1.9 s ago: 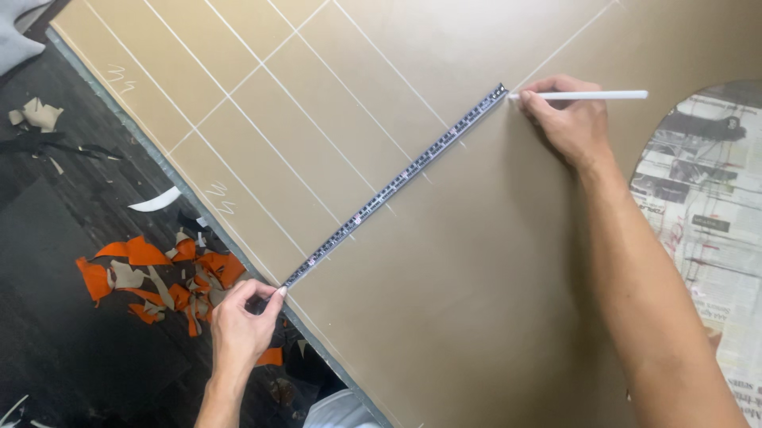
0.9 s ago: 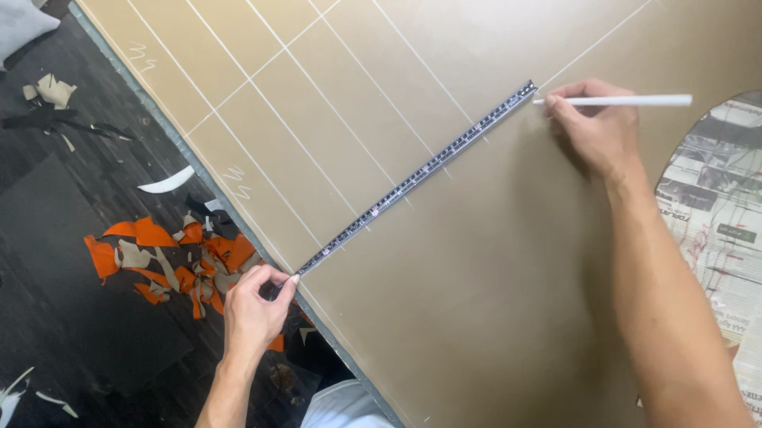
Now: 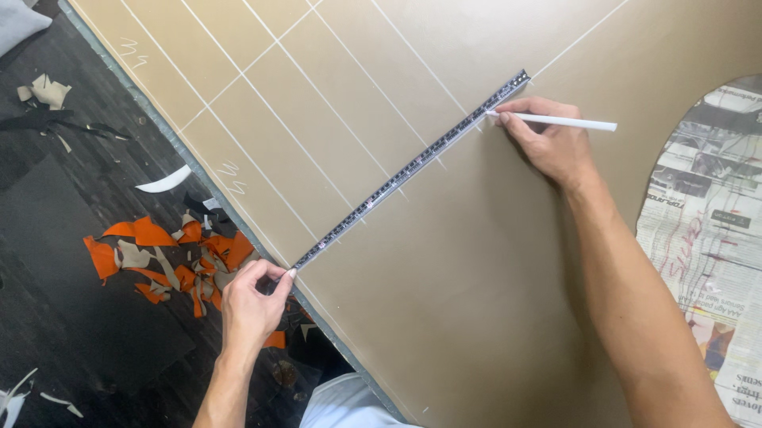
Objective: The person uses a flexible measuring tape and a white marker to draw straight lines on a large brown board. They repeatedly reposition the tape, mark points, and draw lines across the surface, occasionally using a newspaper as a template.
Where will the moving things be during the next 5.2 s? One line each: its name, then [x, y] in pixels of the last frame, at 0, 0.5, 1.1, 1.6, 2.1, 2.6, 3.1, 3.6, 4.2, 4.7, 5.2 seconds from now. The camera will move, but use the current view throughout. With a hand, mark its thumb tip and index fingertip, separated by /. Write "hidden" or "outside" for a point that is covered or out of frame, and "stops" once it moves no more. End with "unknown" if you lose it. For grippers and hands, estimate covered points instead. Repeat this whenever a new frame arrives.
white marker pencil: [552, 120] [543, 121] [550, 121] [509, 152] [504, 147] [514, 144] [510, 140] [469, 173] [470, 173] [461, 170] [422, 203]
right hand: [505, 116]/[500, 109] [502, 117]/[497, 111] [505, 118]/[501, 113] [465, 151]/[462, 143] [462, 149]/[457, 141] [467, 146]/[465, 141] [466, 146]/[465, 140] [422, 177]/[419, 168] [422, 178]/[418, 171] [422, 178]/[417, 172] [381, 208]/[377, 200]

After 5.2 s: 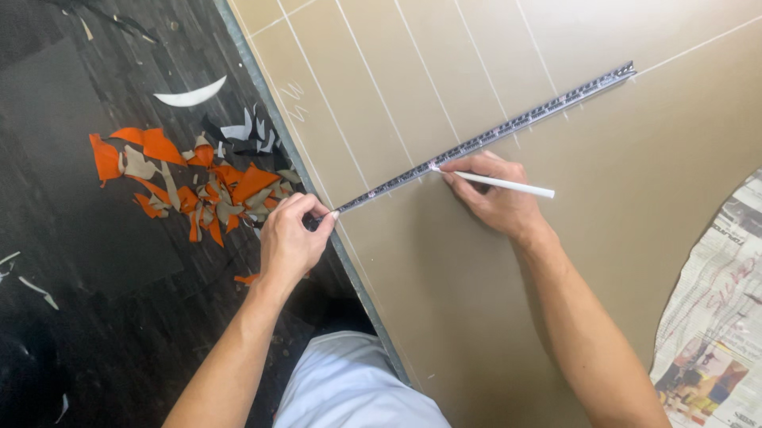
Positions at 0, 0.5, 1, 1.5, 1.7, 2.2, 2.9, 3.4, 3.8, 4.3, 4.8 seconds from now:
black measuring tape: [475, 143] [471, 139] [464, 140] [480, 189] [584, 346] outside outside outside [574, 421] [580, 421] outside
white marker pencil: [493, 182] [489, 175] [490, 169] [695, 396] outside outside outside outside outside outside outside
newspaper template: [717, 309] [717, 309] [717, 309] [717, 309] [717, 309] [717, 309] [717, 309] [717, 309] [731, 354] [703, 261] [702, 259]
left hand: [335, 216]/[321, 218] [333, 217]/[320, 221] [337, 214]/[325, 219] [356, 270]/[347, 274] [414, 393]/[403, 390] outside outside outside outside outside outside
right hand: [449, 176]/[446, 167] [450, 177]/[444, 169] [446, 172]/[444, 163] [643, 353]/[643, 338] outside outside outside outside outside/[722, 425] outside outside

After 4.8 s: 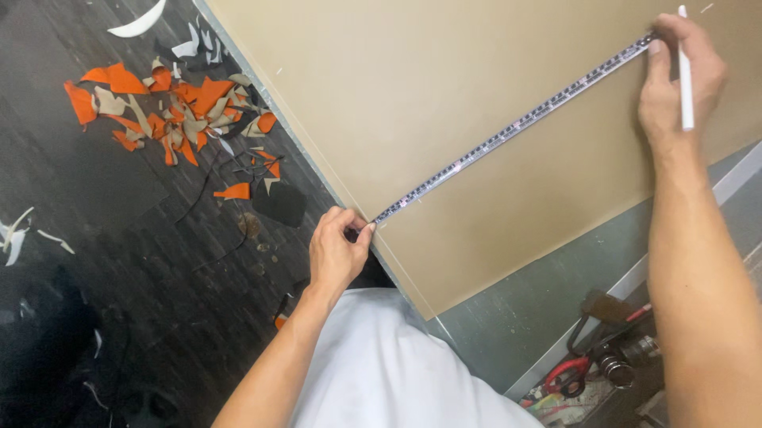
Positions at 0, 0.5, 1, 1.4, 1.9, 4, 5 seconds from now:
black measuring tape: [506, 133] [497, 147] [492, 152] [493, 155] [492, 152] [493, 155] [486, 150]
white marker pencil: [685, 69] [756, 73] [719, 80] [717, 88] [720, 82] hidden [653, 109]
right hand: [663, 57]/[662, 30] [713, 46]/[703, 36] [665, 66]/[662, 64] [661, 72]/[661, 72] [662, 71]/[663, 71] outside [600, 99]/[598, 97]

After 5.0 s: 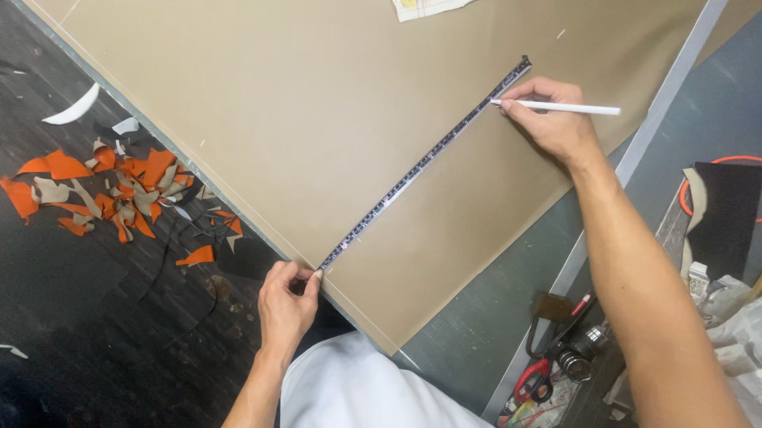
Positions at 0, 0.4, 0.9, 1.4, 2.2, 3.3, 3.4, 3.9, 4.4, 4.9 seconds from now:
black measuring tape: [416, 170] [416, 169] [416, 166] [422, 165] [423, 168] [427, 164] [431, 163] [444, 164] [460, 164] [459, 164]
white marker pencil: [556, 106] [559, 101] [554, 95] [523, 136] [524, 140] [488, 179] [493, 176] [497, 186] [473, 213] [475, 215]
left hand: [319, 274]/[309, 277] [318, 274]/[308, 277] [320, 273]/[311, 280] [322, 270]/[312, 275] [321, 271]/[311, 275] [322, 269]/[312, 273] [325, 268]/[313, 272] [337, 266]/[325, 270] [349, 259]/[338, 265] [348, 262]/[337, 266]
right hand: [506, 104]/[505, 102] [504, 102]/[507, 102] [504, 102]/[508, 102] [477, 138]/[474, 133] [474, 141]/[475, 138] [447, 177]/[443, 170] [448, 179]/[446, 172] [458, 189]/[454, 184] [442, 212]/[435, 203] [441, 218]/[437, 211]

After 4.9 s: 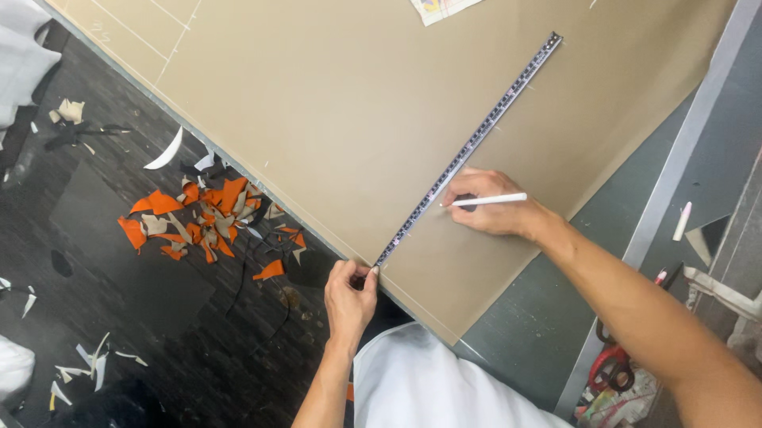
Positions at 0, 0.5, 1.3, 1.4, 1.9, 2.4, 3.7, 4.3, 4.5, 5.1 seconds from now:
black measuring tape: [461, 156] [460, 158] [377, 137] [337, 118] [295, 103] [307, 51] [345, 73] [363, 62] [367, 61] [379, 54]
white marker pencil: [483, 200] [481, 199] [545, 112] [484, 93] [409, 42] [385, 39] [465, 224] [450, 132] [407, 108] [405, 100]
newspaper template: [442, 8] [442, 8] [442, 8] [442, 8] outside outside [362, 78] [358, 50] stops
left hand: [375, 270]/[366, 276] [376, 269]/[367, 276] [329, 270]/[325, 274] [301, 253]/[297, 258] [267, 230]/[265, 236] [262, 185]/[260, 190] [223, 154]/[212, 152] [246, 116]/[238, 114] [252, 115]/[241, 114] [265, 119]/[255, 118]
right hand: [451, 209]/[446, 204] [451, 206]/[444, 201] [519, 75]/[518, 59] [458, 76]/[464, 47] [389, 33]/outside [362, 37]/[373, 1] [445, 204]/[445, 193] [433, 108]/[432, 96] [391, 92]/[389, 71] [388, 84]/[391, 64]

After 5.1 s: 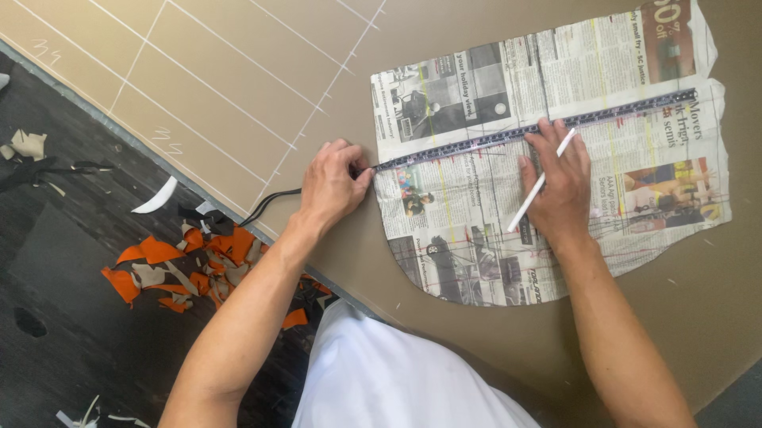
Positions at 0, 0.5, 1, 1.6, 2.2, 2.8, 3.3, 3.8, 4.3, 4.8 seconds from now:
black measuring tape: [524, 132] [511, 127] [373, 165] [368, 162] stops
white marker pencil: [542, 180] [546, 183] [516, 134] [492, 137] stops
left hand: [369, 173]/[359, 171] [365, 171]/[357, 168] [270, 208]/[265, 201] [313, 179]/[307, 177] stops
right hand: [522, 159]/[528, 139] [525, 162]/[534, 133] [486, 123]/[492, 124] [464, 133]/[459, 124] stops

